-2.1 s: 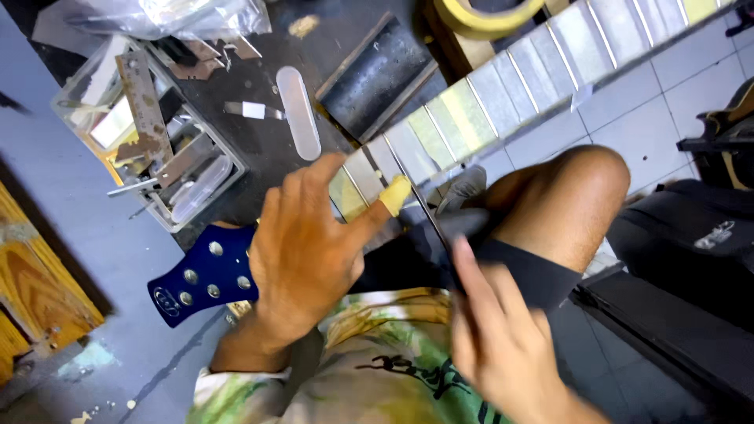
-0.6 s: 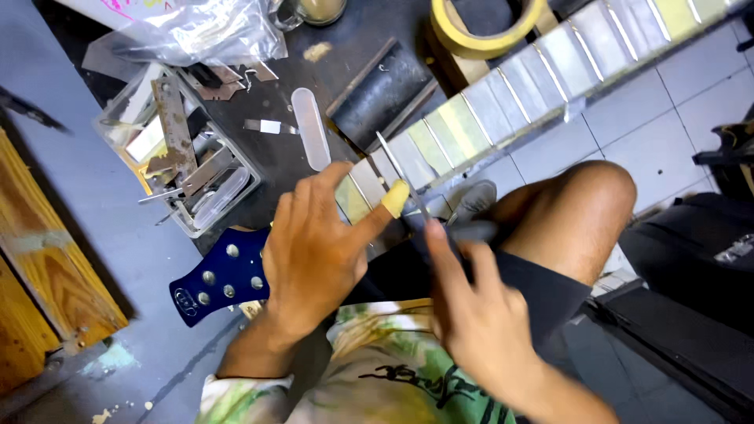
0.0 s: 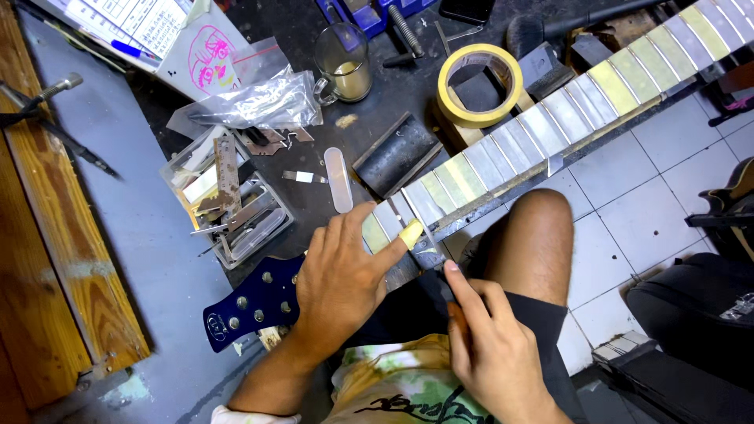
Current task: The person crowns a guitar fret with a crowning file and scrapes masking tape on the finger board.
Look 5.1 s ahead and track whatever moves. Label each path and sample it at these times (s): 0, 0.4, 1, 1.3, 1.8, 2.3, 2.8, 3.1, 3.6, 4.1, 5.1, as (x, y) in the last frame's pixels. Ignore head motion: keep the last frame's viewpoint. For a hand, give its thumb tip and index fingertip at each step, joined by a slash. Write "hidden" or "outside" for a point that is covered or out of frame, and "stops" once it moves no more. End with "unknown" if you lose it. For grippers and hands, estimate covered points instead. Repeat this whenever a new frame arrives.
crowning file with black and blue handle: (442, 256) (445, 273) (455, 277) (450, 265) (448, 277) (450, 276) (450, 275) (449, 274) (449, 276) (451, 282) (465, 280)
left hand: (379, 256)/(408, 228) (383, 249)/(403, 240) (383, 238)/(406, 231) (373, 249)/(407, 228) (379, 239)/(397, 246) (379, 247)/(401, 237) (382, 248)/(402, 233) (376, 248)/(405, 233) (379, 251)/(402, 236) (382, 251)/(399, 246) (375, 249)/(411, 229)
right hand: (454, 313)/(451, 265) (465, 322)/(456, 287) (475, 322)/(466, 289) (471, 316)/(468, 280) (467, 323)/(465, 289) (466, 322)/(461, 286) (468, 322)/(462, 285) (467, 322)/(461, 287) (469, 327)/(460, 287) (471, 333)/(464, 295) (484, 324)/(479, 294)

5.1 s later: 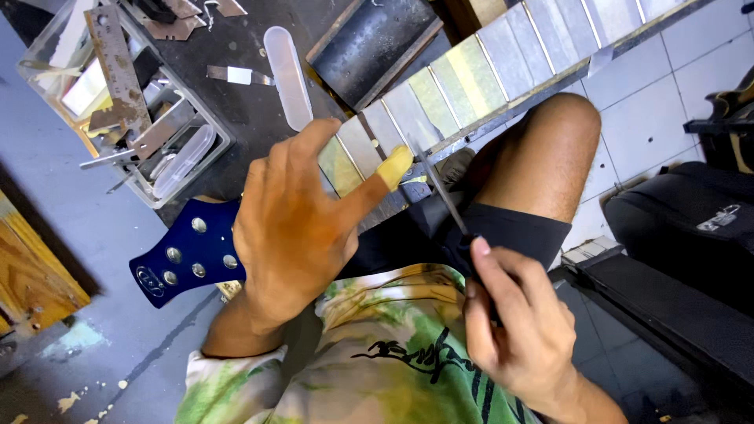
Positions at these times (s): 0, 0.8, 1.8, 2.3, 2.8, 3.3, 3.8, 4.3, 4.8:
crowning file with black and blue handle: (461, 226) (442, 210) (421, 167) (451, 225) (441, 217) (453, 236) (437, 214) (405, 162) (453, 235)
left hand: (343, 183)/(391, 159) (342, 200)/(389, 159) (379, 178)/(329, 127) (382, 179)/(330, 132) (356, 187)/(388, 167) (337, 188)/(387, 165) (325, 187)/(398, 156) (342, 195)/(390, 154) (344, 185)/(393, 150)
right hand: (480, 279)/(478, 246) (468, 269)/(463, 229) (438, 234)/(441, 179) (470, 283)/(466, 238) (459, 279)/(458, 228) (471, 290)/(470, 250) (467, 293)/(441, 236) (443, 255)/(412, 180) (489, 313)/(461, 247)

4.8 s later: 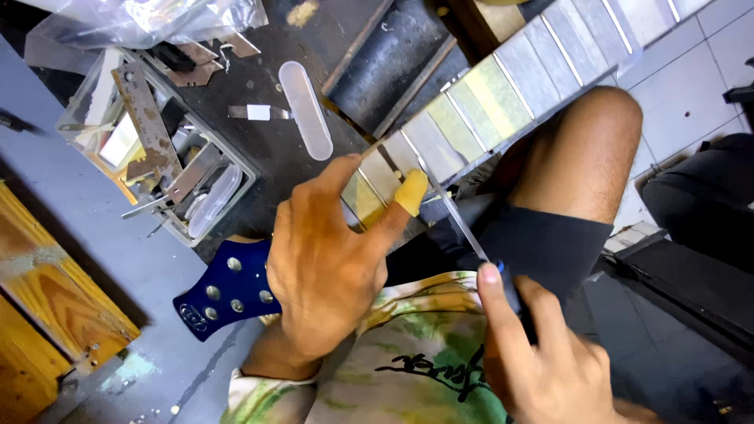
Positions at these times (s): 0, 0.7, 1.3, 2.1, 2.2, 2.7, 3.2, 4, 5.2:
crowning file with black and blue handle: (482, 256) (486, 267) (447, 220) (455, 212) (445, 200) (496, 220) (488, 254) (475, 235) (457, 205)
left hand: (366, 215)/(412, 180) (384, 219)/(415, 187) (378, 224)/(397, 211) (361, 226)/(406, 193) (364, 220)/(402, 195) (363, 229)/(401, 206) (358, 230)/(406, 193) (370, 214)/(418, 182) (368, 224)/(417, 175)
right hand: (527, 335)/(491, 270) (517, 324)/(494, 281) (474, 295)/(466, 234) (474, 278)/(475, 224) (466, 266)/(465, 210) (521, 278)/(524, 219) (516, 304)/(506, 265) (514, 298)/(489, 250) (486, 275)/(472, 218)

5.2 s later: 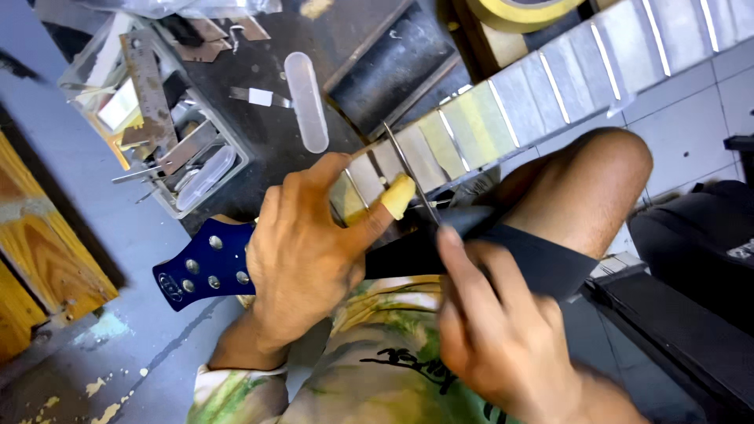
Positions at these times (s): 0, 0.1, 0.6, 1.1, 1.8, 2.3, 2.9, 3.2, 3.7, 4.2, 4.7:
crowning file with black and blue handle: (436, 218) (425, 196) (434, 220) (464, 270) (431, 207) (447, 254) (446, 261) (458, 284) (430, 218) (427, 199) (460, 271)
left hand: (351, 222)/(403, 183) (349, 221)/(403, 182) (355, 219)/(390, 188) (389, 208)/(405, 186) (392, 214)/(377, 186) (338, 228)/(377, 200) (350, 227)/(387, 197) (377, 211)/(336, 167) (384, 204)/(343, 177) (361, 217)/(381, 198) (356, 222)/(371, 197)
right hand: (453, 288)/(447, 233) (442, 256)/(441, 200) (457, 283)/(457, 227) (494, 323)/(482, 275) (458, 255)/(452, 206) (467, 305)/(466, 255) (463, 323)/(463, 267) (484, 337)/(472, 283) (451, 277)/(447, 214) (449, 258)/(446, 194) (485, 328)/(481, 289)

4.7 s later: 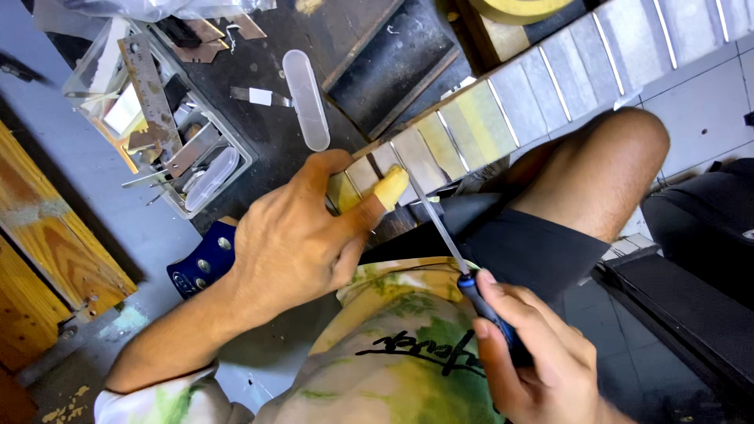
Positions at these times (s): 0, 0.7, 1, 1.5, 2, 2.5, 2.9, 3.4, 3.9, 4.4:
crowning file with black and blue handle: (462, 266) (446, 243) (427, 203) (444, 240) (450, 254) (447, 205) (459, 267) (439, 227) (450, 231) (447, 237)
left hand: (359, 219)/(373, 195) (354, 228)/(380, 191) (354, 226)/(383, 184) (348, 221)/(386, 206) (345, 218)/(390, 198) (385, 207)/(351, 158) (386, 211)/(355, 159) (395, 199)/(355, 172) (379, 208)/(345, 150) (351, 216)/(387, 195)
right hand: (487, 321)/(482, 284) (464, 305)/(462, 257) (446, 268)/(439, 215) (463, 301)/(460, 252) (469, 310)/(471, 265) (468, 259)/(467, 212) (473, 311)/(475, 264) (457, 277)/(455, 226) (467, 285)/(473, 238) (465, 295)/(461, 251)

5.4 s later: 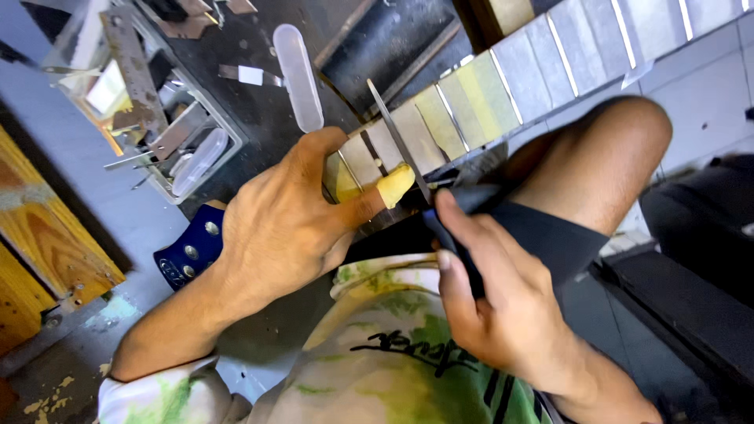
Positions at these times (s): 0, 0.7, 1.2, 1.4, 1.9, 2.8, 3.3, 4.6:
crowning file with black and blue handle: (426, 198) (434, 208) (424, 183) (461, 257) (438, 215) (451, 202) (456, 253) (459, 261)
left hand: (361, 208)/(377, 183) (359, 205)/(382, 156) (354, 210)/(377, 167) (345, 209)/(382, 164) (346, 209)/(374, 170) (362, 203)/(368, 184) (354, 205)/(373, 185) (351, 205)/(391, 171)
right hand: (452, 255)/(443, 200) (456, 273)/(456, 212) (446, 242)/(446, 178) (486, 316)/(479, 262) (459, 275)/(454, 210) (469, 259)/(473, 204) (472, 306)/(478, 262) (475, 319)/(471, 278)

